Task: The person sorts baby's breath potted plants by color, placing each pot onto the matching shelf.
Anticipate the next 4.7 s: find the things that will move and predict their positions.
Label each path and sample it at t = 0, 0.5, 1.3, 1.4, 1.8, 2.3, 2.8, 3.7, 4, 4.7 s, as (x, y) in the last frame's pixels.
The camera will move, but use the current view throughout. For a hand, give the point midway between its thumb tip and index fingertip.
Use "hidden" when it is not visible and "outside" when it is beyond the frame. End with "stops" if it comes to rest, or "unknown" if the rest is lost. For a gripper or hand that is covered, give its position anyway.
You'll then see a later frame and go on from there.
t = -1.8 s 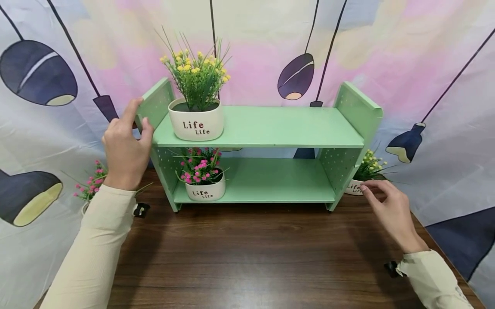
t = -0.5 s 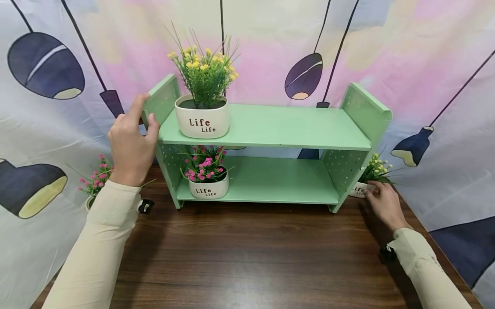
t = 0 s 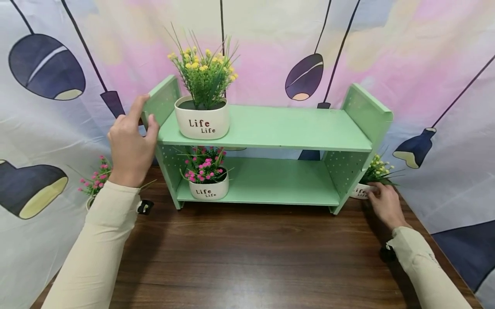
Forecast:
yellow baby's breath in white pot: (367, 182) (367, 183) (372, 186) (374, 186) (385, 185) (391, 188) (392, 190) (373, 167) (365, 152) (348, 124)
right hand: (362, 187) (363, 189) (371, 196) (374, 197) (387, 200) (394, 206) (398, 211) (381, 193) (375, 174) (354, 144)

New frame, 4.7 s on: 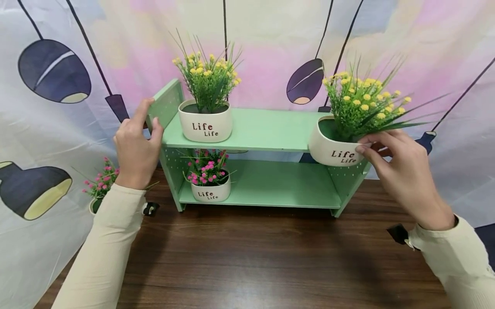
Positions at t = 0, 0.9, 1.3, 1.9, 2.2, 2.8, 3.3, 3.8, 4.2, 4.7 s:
yellow baby's breath in white pot: (349, 128) (330, 115) stops
right hand: (355, 147) (338, 126) (335, 124) (335, 124) (334, 125) (333, 125) (370, 122) (379, 117) stops

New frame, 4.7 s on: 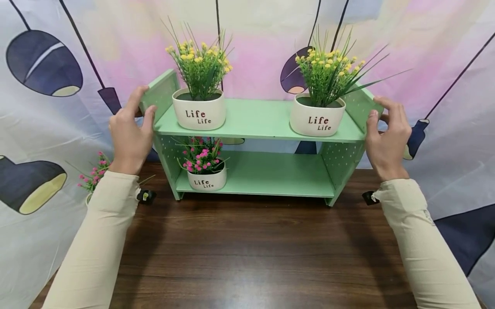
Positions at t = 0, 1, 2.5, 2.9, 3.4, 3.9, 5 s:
pink baby's breath in white pot: (97, 185) (97, 185) (116, 190) (114, 191) (116, 196) (138, 208) (196, 225)
left hand: (144, 94) (141, 94) (107, 207) (106, 204) (106, 210) (127, 223) (184, 241)

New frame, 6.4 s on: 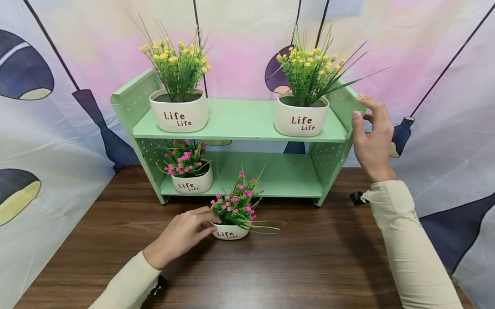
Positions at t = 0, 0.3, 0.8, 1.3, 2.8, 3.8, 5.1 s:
pink baby's breath in white pot: (234, 217) (235, 217) (246, 215) (263, 215) (293, 194) (289, 175) (291, 172)
left hand: (212, 228) (210, 229) (224, 226) (241, 225) (271, 205) (271, 182) (273, 179)

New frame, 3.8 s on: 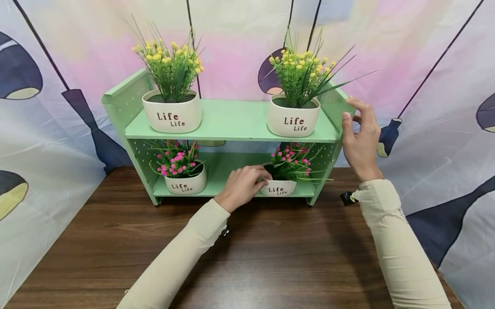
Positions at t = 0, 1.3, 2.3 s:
left hand: (264, 182) (266, 179) (225, 195)

